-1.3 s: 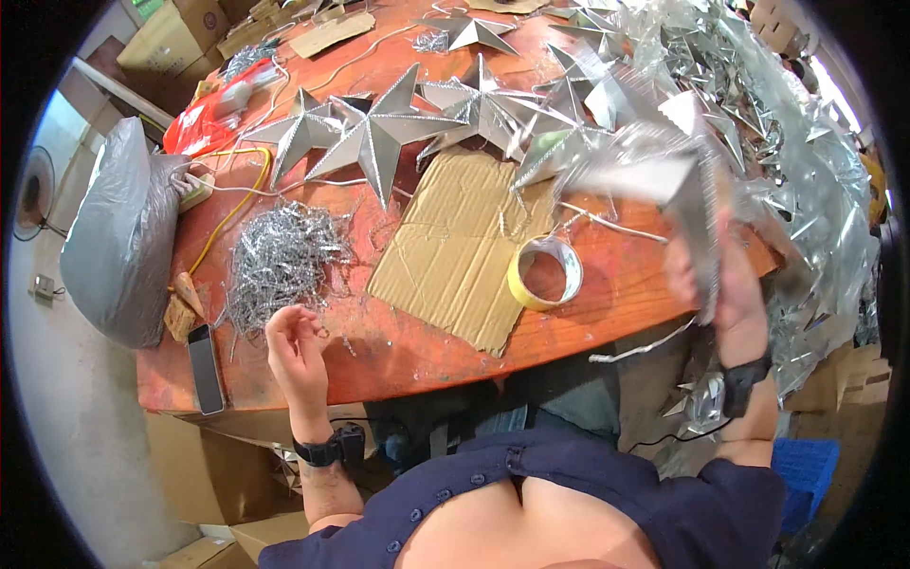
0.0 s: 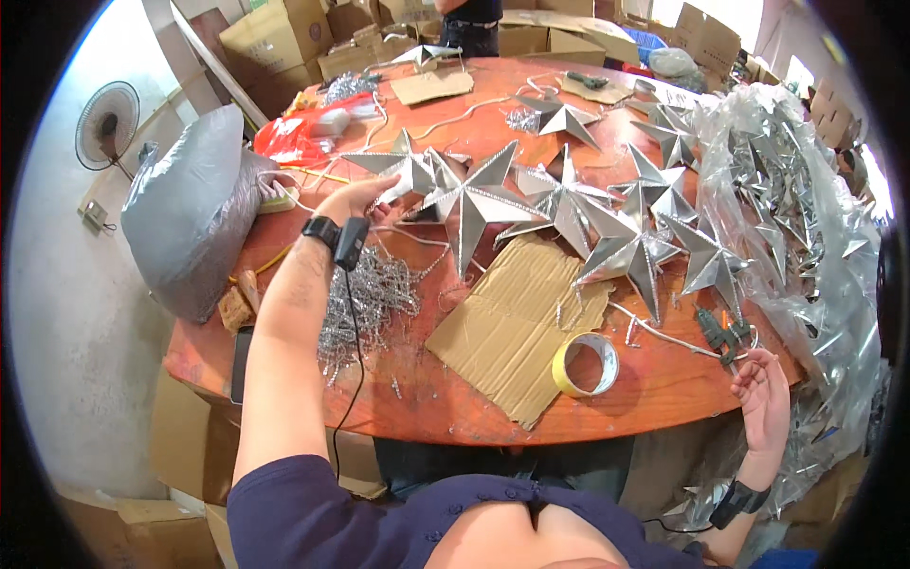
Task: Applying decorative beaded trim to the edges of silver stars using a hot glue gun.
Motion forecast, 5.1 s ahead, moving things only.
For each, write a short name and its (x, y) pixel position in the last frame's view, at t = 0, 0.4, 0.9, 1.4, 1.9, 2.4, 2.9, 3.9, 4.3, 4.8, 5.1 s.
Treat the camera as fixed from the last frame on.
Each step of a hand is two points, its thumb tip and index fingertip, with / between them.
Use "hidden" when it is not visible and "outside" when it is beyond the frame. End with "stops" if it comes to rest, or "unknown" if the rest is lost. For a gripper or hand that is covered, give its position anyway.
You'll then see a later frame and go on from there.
silver star with loose beaded trim: (409, 159) (358, 100) (515, 93) (592, 321) (594, 341) (577, 348) (578, 345) (579, 345) (584, 341) (605, 343) (609, 346)
dark green hot glue gun: (722, 336) (722, 336) (722, 336) (722, 336) (722, 336) (719, 341) (813, 330) (840, 388) (820, 430) (647, 397) (635, 399)
left hand: (394, 175)/(395, 196) (354, 120)/(358, 144) (477, 189)/(477, 159) (524, 387)/(573, 367) (514, 365)/(559, 356) (505, 362)/(543, 353) (520, 377)/(523, 333) (517, 374)/(514, 323) (519, 372)/(517, 322) (520, 377)/(519, 328) (522, 380)/(519, 330)
right hand: (776, 356)/(755, 354) (789, 359)/(766, 358) (717, 309)/(702, 225) (682, 324)/(654, 309) (756, 356)/(753, 334) (748, 351)/(731, 331) (817, 358)/(818, 316) (865, 397)/(856, 374) (844, 435)/(840, 409) (673, 458)/(673, 410) (664, 466)/(662, 409)

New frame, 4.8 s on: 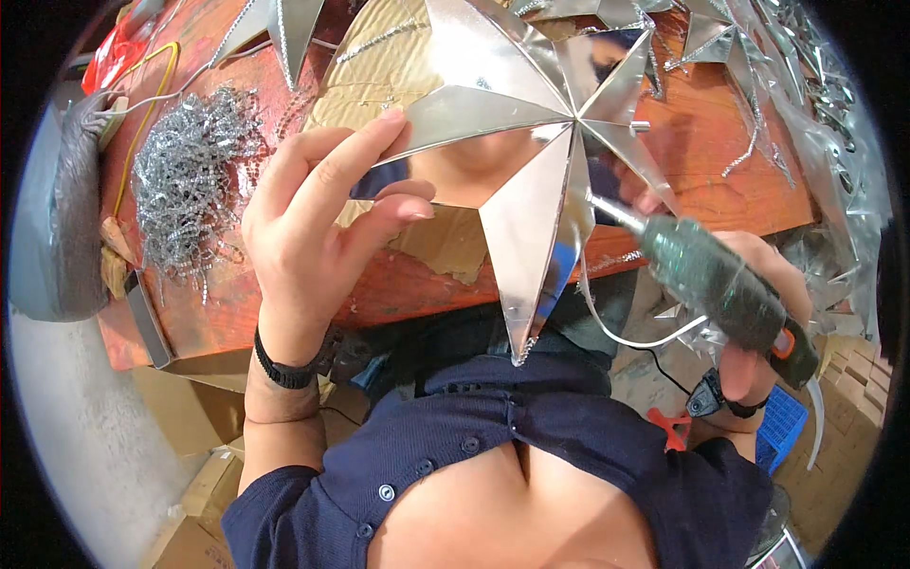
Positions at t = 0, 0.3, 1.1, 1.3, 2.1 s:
dark green hot glue gun: (718, 284) (684, 277) (671, 301) (671, 305) (700, 294)
right hand: (732, 388)/(717, 261) (714, 396)/(698, 255) (672, 400)/(689, 290) (671, 414)/(687, 297) (723, 378)/(704, 274)

